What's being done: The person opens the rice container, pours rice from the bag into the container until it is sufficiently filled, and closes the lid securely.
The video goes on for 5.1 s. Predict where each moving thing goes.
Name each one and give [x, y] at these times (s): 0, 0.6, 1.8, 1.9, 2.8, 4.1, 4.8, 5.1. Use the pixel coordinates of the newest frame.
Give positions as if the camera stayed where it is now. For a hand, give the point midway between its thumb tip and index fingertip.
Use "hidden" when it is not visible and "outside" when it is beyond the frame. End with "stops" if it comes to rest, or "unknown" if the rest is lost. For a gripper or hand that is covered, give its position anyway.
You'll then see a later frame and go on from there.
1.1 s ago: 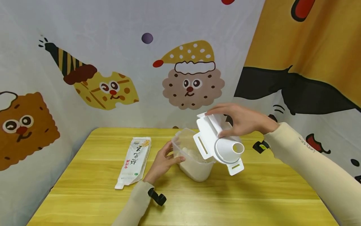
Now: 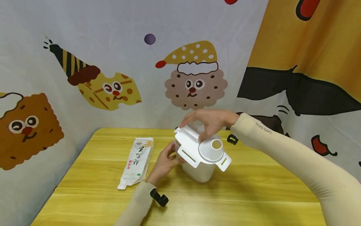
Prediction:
right hand: [189, 135] [188, 137] [190, 136] [190, 136] [203, 149] [212, 157] [209, 154] [210, 151]

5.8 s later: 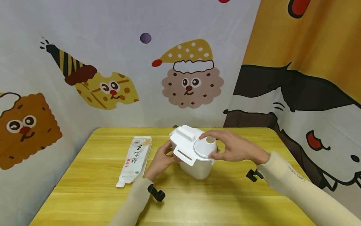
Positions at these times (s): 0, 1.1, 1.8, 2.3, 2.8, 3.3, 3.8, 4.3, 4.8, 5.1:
left hand: [182, 149] [182, 153] [183, 153] [186, 159] [185, 157] [187, 157] stops
right hand: [205, 149] [210, 146] [212, 145] [214, 143] [215, 139] [216, 136] [214, 131] [214, 133] [209, 146] [206, 151]

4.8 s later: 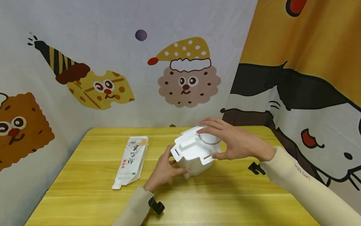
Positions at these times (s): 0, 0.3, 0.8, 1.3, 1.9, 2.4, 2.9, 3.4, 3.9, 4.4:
right hand: [207, 146] [204, 151] [201, 151] [200, 152] [199, 151] [199, 152] [199, 152] [198, 151] [198, 151] [203, 138]

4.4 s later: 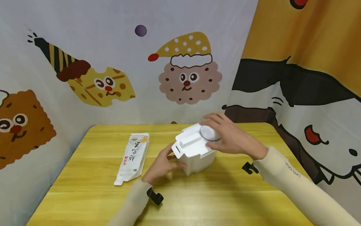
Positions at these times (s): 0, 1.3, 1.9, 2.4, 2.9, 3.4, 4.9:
left hand: [186, 155] [190, 161] [188, 155] [190, 158] [193, 160] [190, 156] [191, 156]
right hand: [205, 135] [205, 125] [209, 122] [210, 123] [206, 122] [207, 127] [205, 128]

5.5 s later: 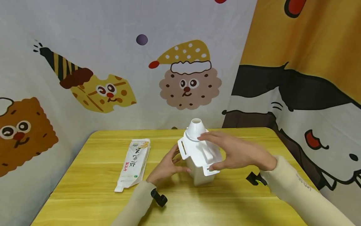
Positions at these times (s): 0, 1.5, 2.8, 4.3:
right hand: [205, 154] [204, 163] [205, 152] [211, 149]

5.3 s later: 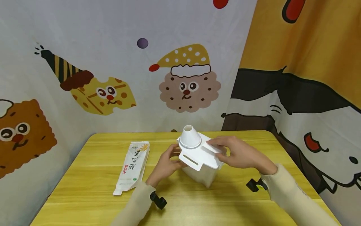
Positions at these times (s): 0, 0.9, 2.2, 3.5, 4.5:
left hand: [186, 155] [186, 151] [190, 163] [189, 159] [189, 159]
right hand: [213, 150] [215, 148] [217, 143] [205, 156] [204, 157]

